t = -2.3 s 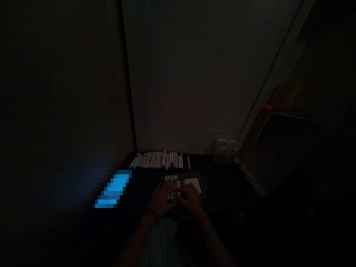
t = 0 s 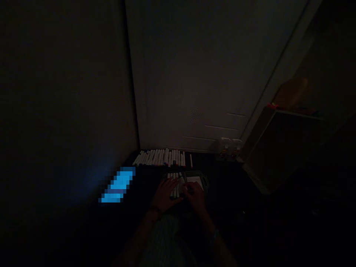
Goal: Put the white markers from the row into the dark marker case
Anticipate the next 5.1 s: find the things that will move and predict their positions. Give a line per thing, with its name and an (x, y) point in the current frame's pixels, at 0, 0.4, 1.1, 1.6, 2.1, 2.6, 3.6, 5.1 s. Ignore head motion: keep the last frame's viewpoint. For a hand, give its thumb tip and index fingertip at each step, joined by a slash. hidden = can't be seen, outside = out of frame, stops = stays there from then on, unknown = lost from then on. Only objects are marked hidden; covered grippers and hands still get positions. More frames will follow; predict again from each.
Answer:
white marker with red band: (191, 160) (191, 160) (191, 160) (191, 160) (191, 160) (191, 160) (191, 160) (180, 184)
right hand: (186, 188)/(184, 186) (184, 190)/(184, 188) (187, 186)/(184, 179) (186, 188)/(182, 182) (185, 188)/(184, 181) (185, 188)/(187, 177) (193, 163)/(195, 157) (190, 183)/(186, 183)

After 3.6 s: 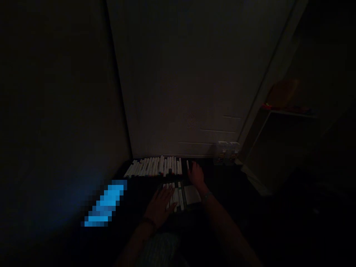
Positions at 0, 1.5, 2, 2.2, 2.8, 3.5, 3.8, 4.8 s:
white marker with red band: (188, 168) (177, 197) (184, 193) (184, 191) (180, 195) stops
white marker with dark band: (128, 170) (128, 170) (128, 170) (128, 170) (128, 170) (128, 170) (128, 170) (135, 164)
left hand: (174, 205)/(176, 190) (167, 198)/(170, 194) (164, 195)/(165, 189) (173, 204)/(173, 191) (172, 208)/(179, 193) (172, 207)/(180, 193) (171, 207)/(180, 193) (134, 177)/(138, 172)
right hand: (190, 171)/(192, 164) (188, 195)/(184, 195) (195, 192)/(192, 189) (191, 194)/(189, 192) (178, 208)/(177, 203) (181, 203)/(181, 193) (181, 203)/(181, 194) (187, 197)/(185, 195)

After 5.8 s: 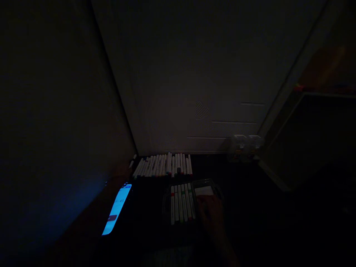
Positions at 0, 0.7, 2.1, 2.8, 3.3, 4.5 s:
white marker with dark band: (132, 162) (196, 195) (217, 192) (215, 192) (214, 191) (211, 191)
left hand: (137, 164)/(134, 168) (200, 191)/(195, 184) (205, 221)/(197, 194) (194, 224)/(189, 197) (193, 228)/(188, 199) (147, 182)/(147, 171)
right hand: (201, 203)/(198, 199) (202, 206)/(201, 192) (222, 199)/(218, 192) (221, 200)/(216, 193) stops

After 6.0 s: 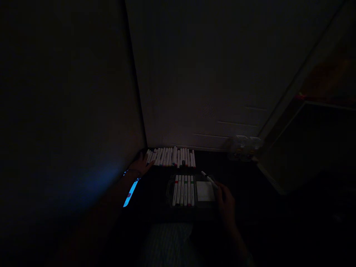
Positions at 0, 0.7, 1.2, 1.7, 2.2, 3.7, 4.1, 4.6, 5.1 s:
left hand: (152, 163)/(149, 155) (148, 163)/(151, 156) (148, 161)/(150, 158) (150, 159)/(151, 157) (147, 157)/(149, 152) (198, 203)/(195, 183) (193, 217)/(190, 184) (192, 207)/(190, 184) (189, 207)/(187, 183)

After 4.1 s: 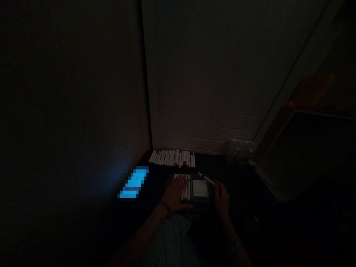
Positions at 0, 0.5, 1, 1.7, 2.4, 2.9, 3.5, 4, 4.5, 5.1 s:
white marker with dark band: (207, 179) (207, 180) (207, 179) (207, 179) (207, 179) (207, 179) (211, 178) (203, 179) (203, 176) (197, 177)
left hand: (191, 208)/(190, 181) (191, 201)/(190, 181) (188, 200)/(187, 180) (178, 200)/(178, 181) (178, 204)/(181, 185) (196, 201)/(195, 181) (198, 198)/(196, 180) (195, 198)/(194, 180) (195, 185)/(191, 172) (193, 165)/(194, 162)
right hand: (217, 186)/(215, 182) (218, 186)/(214, 182) (217, 186)/(214, 182) (217, 186)/(214, 182) (217, 186)/(214, 182) (217, 186)/(214, 182) (220, 186)/(217, 182) (209, 187)/(206, 183) (211, 187)/(208, 181) (202, 191)/(199, 183)

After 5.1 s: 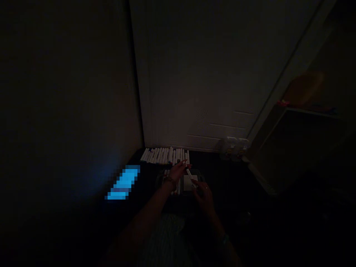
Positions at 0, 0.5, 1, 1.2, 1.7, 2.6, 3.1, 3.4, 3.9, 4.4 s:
white marker with dark band: (190, 176) (191, 176) (187, 184) (187, 184) (187, 182) (184, 183) stops
left hand: (187, 164)/(187, 161) (184, 181)/(185, 171) (183, 183)/(184, 175) (183, 183)/(185, 175) (182, 184)/(185, 174) (180, 184)/(184, 174) (180, 184)/(186, 175) (183, 182)/(186, 175) (189, 185)/(185, 174) (183, 185)/(186, 174)
right hand: (195, 190)/(193, 182) (197, 188)/(195, 181) (188, 196)/(187, 190) (188, 194)/(187, 188) (189, 192)/(188, 186) (188, 195)/(186, 188) (188, 192)/(185, 188) stops

